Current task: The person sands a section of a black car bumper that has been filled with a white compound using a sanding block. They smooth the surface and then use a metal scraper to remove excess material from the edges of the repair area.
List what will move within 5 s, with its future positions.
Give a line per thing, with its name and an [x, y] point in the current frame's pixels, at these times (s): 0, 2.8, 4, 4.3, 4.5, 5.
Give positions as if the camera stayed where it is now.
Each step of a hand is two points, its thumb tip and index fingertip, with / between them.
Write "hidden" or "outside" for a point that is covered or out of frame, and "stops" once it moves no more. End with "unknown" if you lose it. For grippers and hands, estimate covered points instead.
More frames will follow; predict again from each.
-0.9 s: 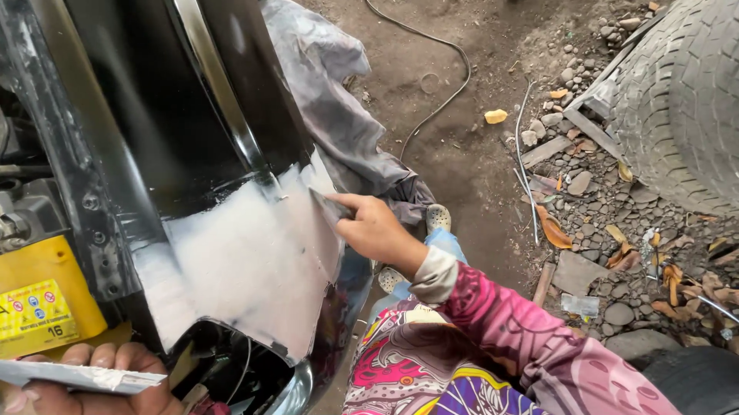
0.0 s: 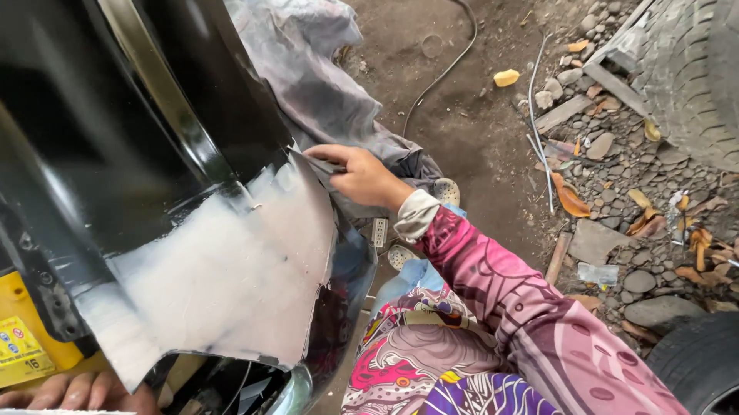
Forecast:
large metal scraper plate: [58, 412] hidden hidden outside outside outside
small metal putty spreader: [318, 168] [329, 180] [317, 205] [305, 234] [306, 256] [241, 323]
left hand: [28, 408]/[28, 401] outside unknown
right hand: [337, 180]/[310, 155] [343, 192]/[317, 169] [326, 221]/[304, 190] [315, 247]/[295, 215] [307, 265]/[285, 231] [262, 346]/[228, 299]

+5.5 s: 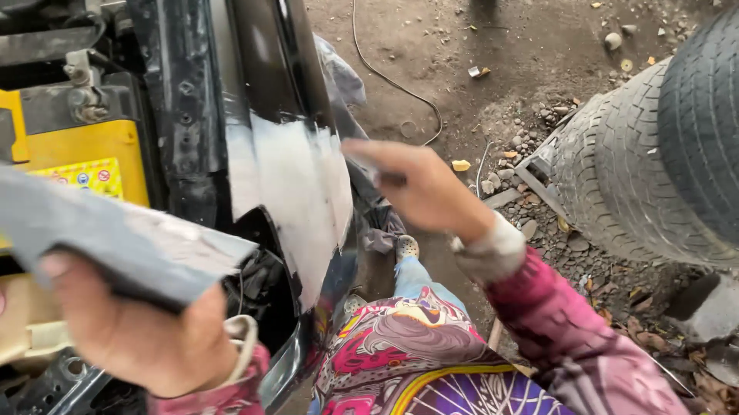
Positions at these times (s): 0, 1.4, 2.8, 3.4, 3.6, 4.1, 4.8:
large metal scraper plate: [121, 242] [104, 259] [204, 392] outside outside outside [322, 362]
small metal putty spreader: [369, 168] [349, 244] [318, 362] [316, 226] [313, 217] [315, 221] [378, 335]
left hand: [205, 285]/[74, 242] [63, 277]/[66, 234] outside/[175, 402] outside outside outside [303, 388]/[296, 371]
right hand: [382, 186]/[346, 156] [358, 254]/[343, 223] [356, 373]/[313, 368] [344, 256]/[311, 258] [345, 246]/[312, 254] [348, 255]/[314, 259] [407, 346]/[366, 336]

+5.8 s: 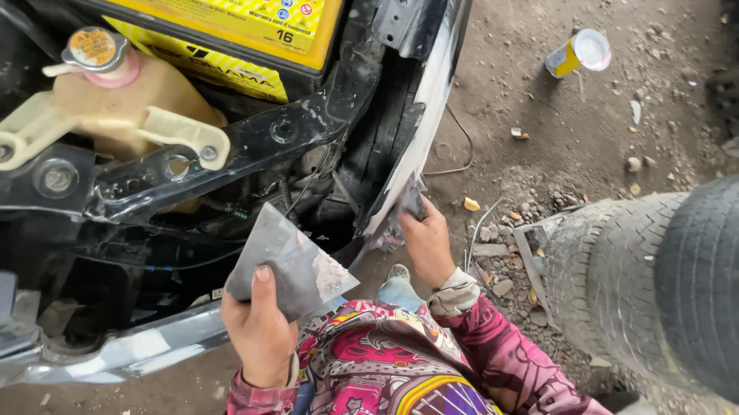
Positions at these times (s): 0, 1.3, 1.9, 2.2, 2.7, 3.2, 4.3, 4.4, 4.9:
large metal scraper plate: [286, 265] [308, 322] [319, 339] [362, 311] [387, 282] [467, 311] outside outside outside
small metal putty spreader: [408, 203] [426, 184] [440, 188] [414, 298] [431, 314] [512, 322] hidden hidden outside
left hand: [261, 269]/[267, 248] [283, 340]/[283, 320] [298, 353]/[294, 329] [335, 325]/[331, 310] [383, 315]/[344, 270] [460, 320]/[462, 297] outside outside outside
right hand: [400, 217]/[398, 196] [421, 219]/[404, 205] [433, 225]/[420, 205] [455, 316]/[426, 292] [454, 341]/[437, 306] [491, 365]/[490, 351] outside outside outside

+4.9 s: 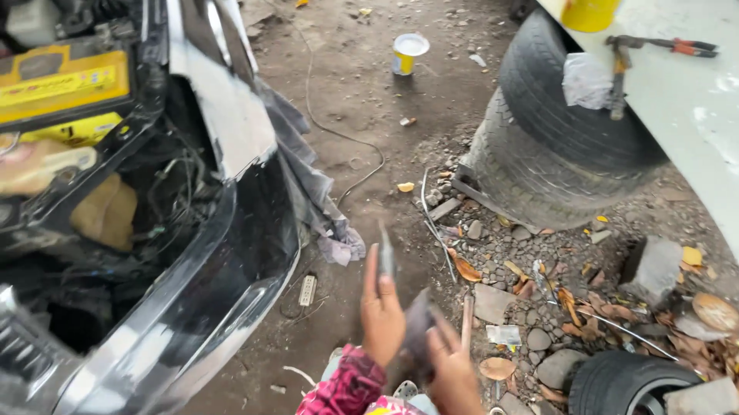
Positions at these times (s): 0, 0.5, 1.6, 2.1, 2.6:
large metal scraper plate: [386, 256] [349, 290] [327, 158] [268, 125] [226, 121]
small metal putty spreader: [418, 325] [336, 307] [337, 139] [384, 132] [350, 130]
left hand: [395, 280]/[391, 255] [343, 270]/[361, 277] [321, 163]/[323, 161] [262, 121]/[260, 124] [221, 121]/[220, 121]
right hand: [448, 321]/[448, 302] [359, 328]/[343, 312] [347, 153]/[340, 130] [386, 126]/[390, 127] [363, 122]/[364, 125]

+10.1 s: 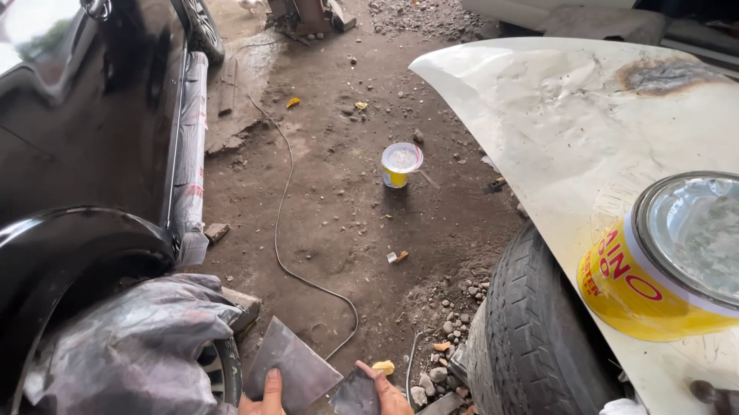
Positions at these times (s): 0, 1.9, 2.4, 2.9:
large metal scraper plate: [291, 367] [271, 353] [325, 363] [367, 400]
small metal putty spreader: [356, 394] [351, 393] [344, 388] [400, 333]
left hand: [271, 374]/[251, 358] [264, 360]/[255, 341] [309, 369]/[316, 353] [356, 405]/[365, 389]
right hand: [378, 373]/[357, 366] [350, 409]/[342, 378] [340, 409]/[332, 394] [408, 330]/[417, 308]

